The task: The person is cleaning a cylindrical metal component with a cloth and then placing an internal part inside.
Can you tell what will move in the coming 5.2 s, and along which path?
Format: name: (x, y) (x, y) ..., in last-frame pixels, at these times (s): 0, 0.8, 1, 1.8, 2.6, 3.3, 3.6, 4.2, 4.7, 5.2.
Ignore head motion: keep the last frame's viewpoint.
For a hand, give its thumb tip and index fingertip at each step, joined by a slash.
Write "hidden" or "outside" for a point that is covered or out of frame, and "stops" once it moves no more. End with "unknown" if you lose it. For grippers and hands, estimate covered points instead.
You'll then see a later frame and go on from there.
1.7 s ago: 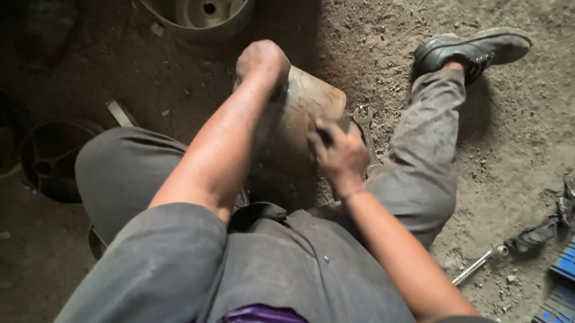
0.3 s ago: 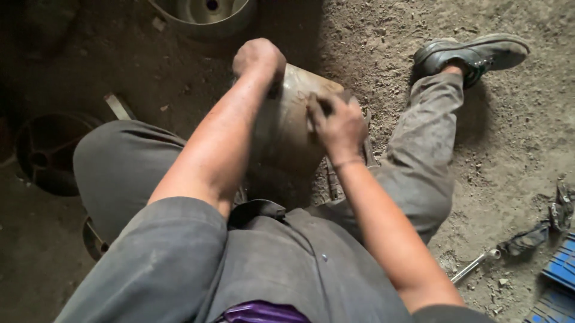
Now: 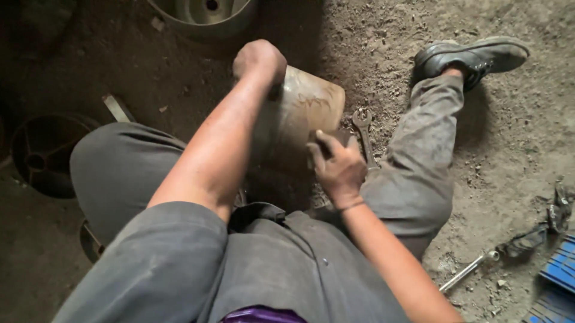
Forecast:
rusty metal cylinder: (296, 121) (292, 121) (293, 120) (292, 125) (286, 130) (301, 142) (301, 135) (300, 132) (300, 138) (288, 128)
brown sandpaper piece: (327, 145) (337, 116) (335, 139) (328, 143) (328, 99) (313, 175) (322, 143) (311, 183) (303, 196) (306, 184)
dark cloth rag: (276, 90) (268, 90) (270, 91) (265, 111) (260, 115) (319, 82) (308, 67) (325, 91) (333, 105) (276, 55)
left hand: (272, 63)/(266, 61) (271, 90)/(261, 77) (271, 90)/(259, 77) (272, 66)/(263, 74) (272, 71)/(261, 78) (333, 59)/(324, 55) (326, 42)/(316, 39) (333, 77)/(334, 77) (325, 130)/(347, 114) (285, 52)/(268, 58)
right hand: (308, 142)/(319, 131) (322, 114)/(330, 109) (321, 135)/(328, 127) (326, 129)/(331, 130) (333, 102)/(338, 102) (312, 167)/(321, 157) (320, 140)/(329, 137) (313, 178)/(319, 168) (312, 192)/(318, 183) (314, 178)/(317, 173)

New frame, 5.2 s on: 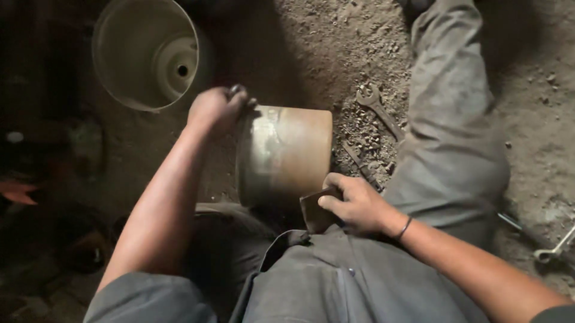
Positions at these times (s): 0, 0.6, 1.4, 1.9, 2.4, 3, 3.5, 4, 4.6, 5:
rusty metal cylinder: (286, 157) (298, 146) (293, 168) (293, 164) (282, 154) (282, 156) (290, 141) stops
brown sandpaper piece: (317, 210) (329, 220) (352, 247) (351, 208) (350, 173) (321, 153) (327, 125) (325, 122) (320, 115) (325, 120)
dark cloth rag: (243, 99) hidden hidden hidden hidden (267, 201) (266, 176) (268, 158) (270, 147) (269, 152)
left hand: (247, 94)/(238, 104) (265, 140)/(259, 140) (276, 183)/(241, 184) (284, 189)/(243, 178) (266, 166)/(239, 170) (249, 167)/(252, 167) (256, 140)/(251, 137) (249, 125)/(241, 123) (247, 108)/(248, 114) (247, 111)/(251, 116)
right hand: (322, 202)/(327, 193) (335, 211)/(341, 207) (358, 239)/(351, 232) (357, 197)/(350, 191) (355, 168)/(349, 155) (325, 138)/(315, 132) (309, 131)/(319, 118) (314, 115)/(320, 102) (308, 120)/(317, 94) (311, 127)/(322, 108)

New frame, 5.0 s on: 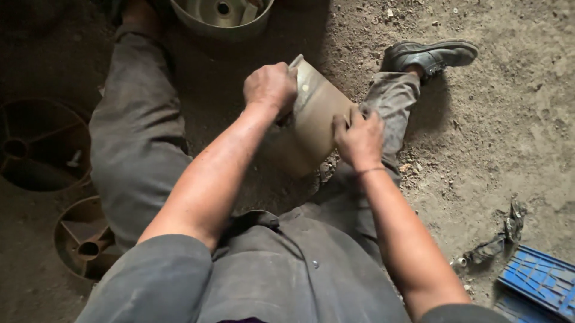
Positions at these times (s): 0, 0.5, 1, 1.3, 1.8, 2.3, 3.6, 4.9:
rusty metal cylinder: (313, 117) (313, 115) (315, 114) (314, 113) (315, 114) (303, 131) (264, 126) (270, 112)
brown sandpaper piece: (350, 118) (340, 134) (329, 150) hidden hidden hidden hidden hidden
dark cloth rag: (285, 118) (285, 118) (287, 119) (287, 118) (284, 122) (267, 154) (234, 144) (241, 127)
left hand: (296, 70)/(288, 78) (294, 67)/(287, 76) (293, 69)/(286, 79) (291, 69)/(283, 80) (291, 69)/(282, 80) (275, 105)/(269, 116) (234, 86)/(229, 97) (243, 73)/(237, 84)
right hand: (337, 117)/(352, 108) (332, 126)/(346, 112) (319, 148)/(338, 128) (336, 117)/(349, 100) (333, 130)/(348, 110) (334, 130)/(342, 117) (288, 141)/(297, 125) (283, 149)/(295, 126)

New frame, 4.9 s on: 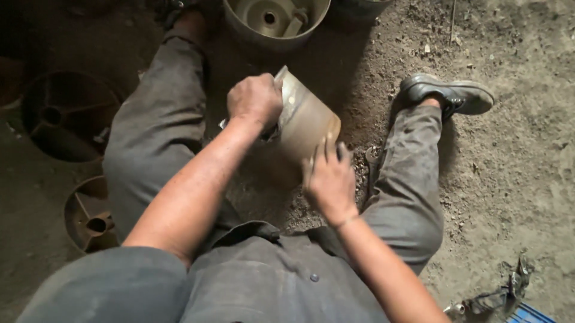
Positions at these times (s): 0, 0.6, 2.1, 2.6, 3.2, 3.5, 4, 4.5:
rusty metal cylinder: (299, 124) (296, 125) (300, 127) (293, 130) (294, 136) (289, 136) (289, 138) (288, 141)
dark cloth rag: (269, 133) (270, 133) (265, 135) (259, 142) (253, 160) stops
left hand: (281, 83)/(273, 91) (281, 80)/(273, 90) (283, 86)/(273, 96) (275, 91)/(266, 100) (265, 102)/(256, 113) stops
right hand: (306, 163)/(322, 142) (311, 132)/(320, 122) (309, 171)/(320, 145) (313, 139)/(324, 126) (306, 159)/(322, 139) (317, 132)/(321, 128) (312, 148)/(318, 145) (313, 155)/(324, 135)

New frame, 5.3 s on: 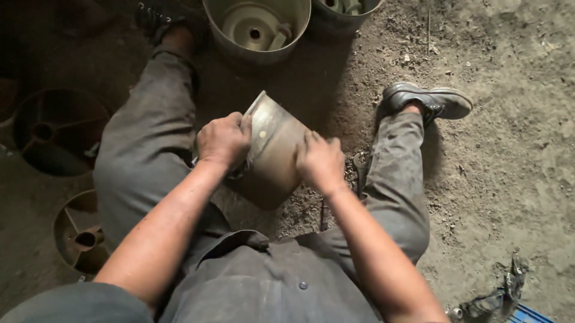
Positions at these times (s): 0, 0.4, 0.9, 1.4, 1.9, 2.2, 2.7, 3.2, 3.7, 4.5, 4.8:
rusty metal cylinder: (270, 150) (272, 151) (276, 150) (281, 148) (280, 146) (278, 149) (282, 148) (287, 138) (285, 137) (285, 140) (281, 142)
dark cloth rag: (236, 170) (238, 169) (241, 165) (245, 163) (242, 163) (241, 165) (249, 160) (263, 142) (262, 141) (257, 144) (252, 151)
left hand: (249, 118)/(242, 129) (253, 115)/(246, 125) (256, 114)/(248, 124) (259, 114)/(250, 124) (259, 112)/(250, 123) (257, 113)/(249, 124) (262, 110)/(253, 119) (274, 95)/(265, 104) (273, 93)/(264, 102) (270, 97)/(260, 107) (266, 101)/(257, 110)
right hand: (298, 148)/(304, 139) (301, 140)/(306, 131) (299, 162)/(310, 146) (296, 178)/(308, 158) (302, 174)/(315, 157) (303, 168)/(315, 151) (296, 182)/(307, 162) (299, 155)/(310, 140) (300, 147)/(310, 133) stops

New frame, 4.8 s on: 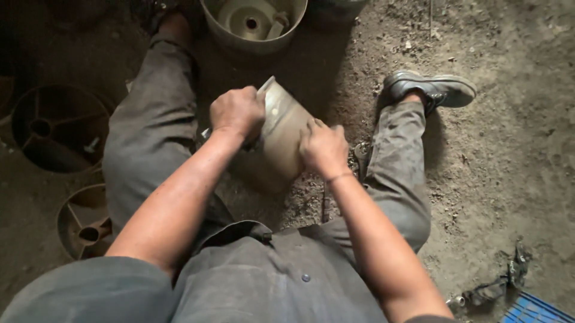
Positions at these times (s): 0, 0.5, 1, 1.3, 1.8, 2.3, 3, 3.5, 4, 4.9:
rusty metal cylinder: (280, 133) (276, 136) (270, 138) (265, 140) (258, 149) (264, 150) (271, 151) stops
brown sandpaper piece: hidden hidden hidden (311, 156) (314, 162) (316, 163) (324, 176) (326, 158) (325, 149) hidden
dark cloth rag: (252, 142) (264, 141) (279, 139) (290, 138) (266, 126) (259, 38) (255, 98) (255, 94) (252, 96) (249, 95)
left hand: (264, 91)/(255, 101) (251, 114)/(245, 114) unknown
right hand: (302, 133)/(309, 125) (299, 144)/(305, 140) (309, 153)/(312, 152) (306, 158)/(305, 156) (315, 153)/(307, 164) (321, 149)/(312, 159) (298, 179)/(306, 158) (296, 172)/(306, 151) (299, 158)/(306, 149) (299, 151)/(304, 144)

